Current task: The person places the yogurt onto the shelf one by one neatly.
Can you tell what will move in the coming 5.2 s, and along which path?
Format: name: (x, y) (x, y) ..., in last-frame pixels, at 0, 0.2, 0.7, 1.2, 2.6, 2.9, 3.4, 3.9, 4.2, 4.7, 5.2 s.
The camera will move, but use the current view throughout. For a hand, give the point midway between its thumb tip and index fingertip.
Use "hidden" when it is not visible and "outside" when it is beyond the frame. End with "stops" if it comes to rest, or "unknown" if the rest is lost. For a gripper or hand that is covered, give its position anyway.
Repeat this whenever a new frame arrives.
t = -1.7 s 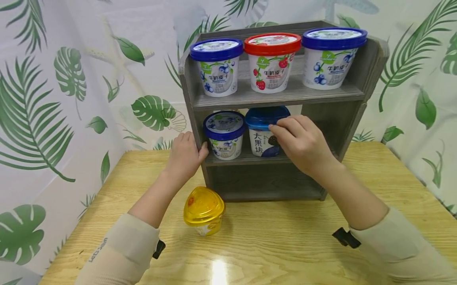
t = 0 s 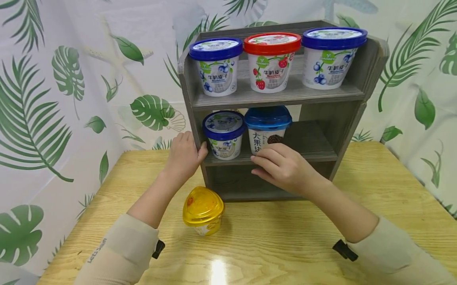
right hand: (257, 163) (253, 168) (245, 177) (238, 187) (218, 212) (218, 211) (218, 208) (217, 207) (217, 207) (220, 206) (223, 207)

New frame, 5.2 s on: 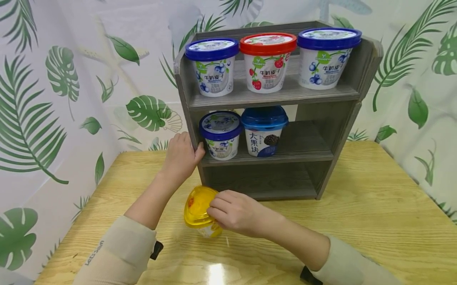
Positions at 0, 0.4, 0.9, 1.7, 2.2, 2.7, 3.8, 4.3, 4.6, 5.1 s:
yellow-lidded yogurt cup: (205, 212) (211, 212) (220, 212) (233, 211) (247, 212) (261, 209) (282, 199) (295, 189) (301, 183) (306, 171)
right hand: (221, 207) (226, 210) (235, 210) (248, 212) (261, 212) (273, 210) (296, 202) (309, 193) (315, 187) (322, 177)

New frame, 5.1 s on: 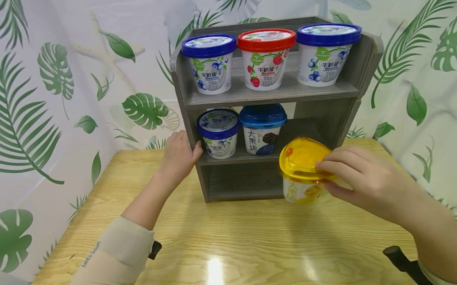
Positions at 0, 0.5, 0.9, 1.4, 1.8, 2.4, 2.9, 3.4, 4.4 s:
yellow-lidded yogurt cup: (306, 170) (318, 155) (318, 146) (315, 138) (313, 133) (313, 131) (313, 131) (313, 130) hidden
right hand: (321, 175) (333, 160) (333, 151) (330, 142) (327, 137) (326, 131) (326, 135) (326, 131) unknown

